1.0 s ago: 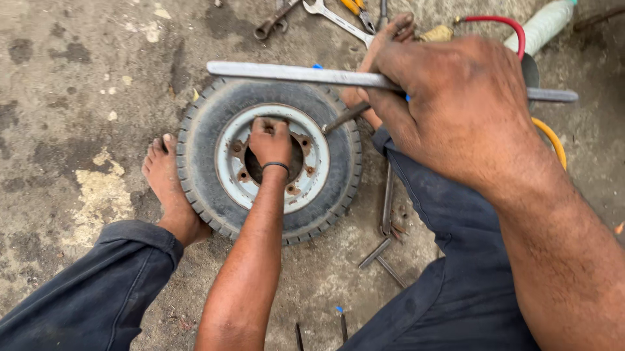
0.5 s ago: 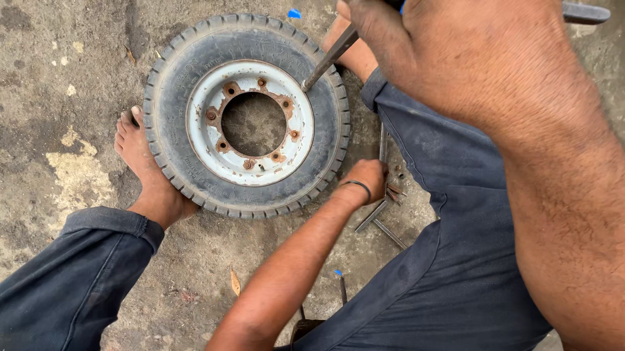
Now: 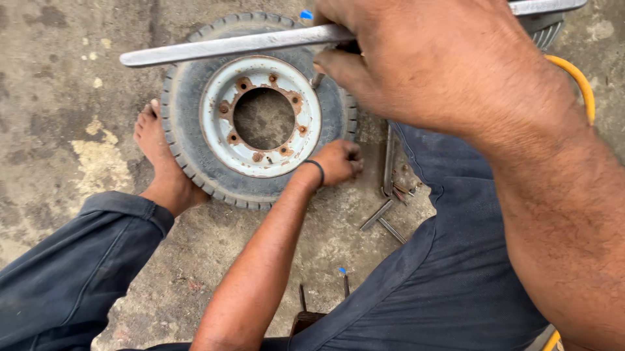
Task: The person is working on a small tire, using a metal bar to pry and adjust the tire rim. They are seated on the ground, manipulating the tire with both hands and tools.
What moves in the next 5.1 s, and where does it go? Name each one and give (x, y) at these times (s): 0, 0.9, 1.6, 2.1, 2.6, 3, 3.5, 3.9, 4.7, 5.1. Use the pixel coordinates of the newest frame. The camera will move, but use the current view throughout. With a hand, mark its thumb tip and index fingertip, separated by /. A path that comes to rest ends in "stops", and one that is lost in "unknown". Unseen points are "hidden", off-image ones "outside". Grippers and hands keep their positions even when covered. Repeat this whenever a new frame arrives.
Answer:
metal T-handle socket wrench: (352, 33) (214, 80) (182, 76) (190, 42) (179, 17) (234, 47) (261, 52) (231, 63) (196, 105) (265, 75)
left hand: (359, 166)/(355, 168) (243, 97)/(239, 92) (176, 75)/(180, 61) outside/(36, 4) outside outside (242, 64)/(211, 74) (192, 69)/(168, 97) (125, 25)/(132, 60) (252, 124)/(228, 126)
right hand: (328, 59)/(336, 26) (166, 103)/(150, 76) (177, 91)/(193, 69) (179, 77)/(190, 39) (267, 25)/(288, 13) (301, 115)/(332, 90) outside (297, 12)/(288, 7) (227, 118)/(254, 111) outside

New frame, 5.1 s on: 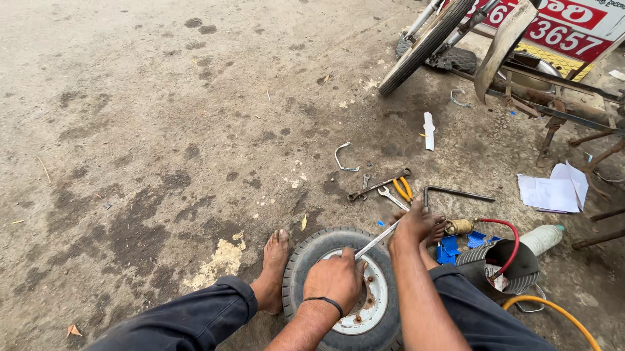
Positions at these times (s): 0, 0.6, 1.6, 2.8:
metal T-handle socket wrench: (367, 248) (363, 230) (363, 241) hidden
left hand: (365, 263)/(348, 261) (384, 213)/(369, 211) (353, 273)/(348, 252) (390, 244)/(372, 240)
right hand: (415, 200)/(406, 206) (352, 242)/(350, 229) (351, 235)/(364, 199) (315, 227)/(305, 204)

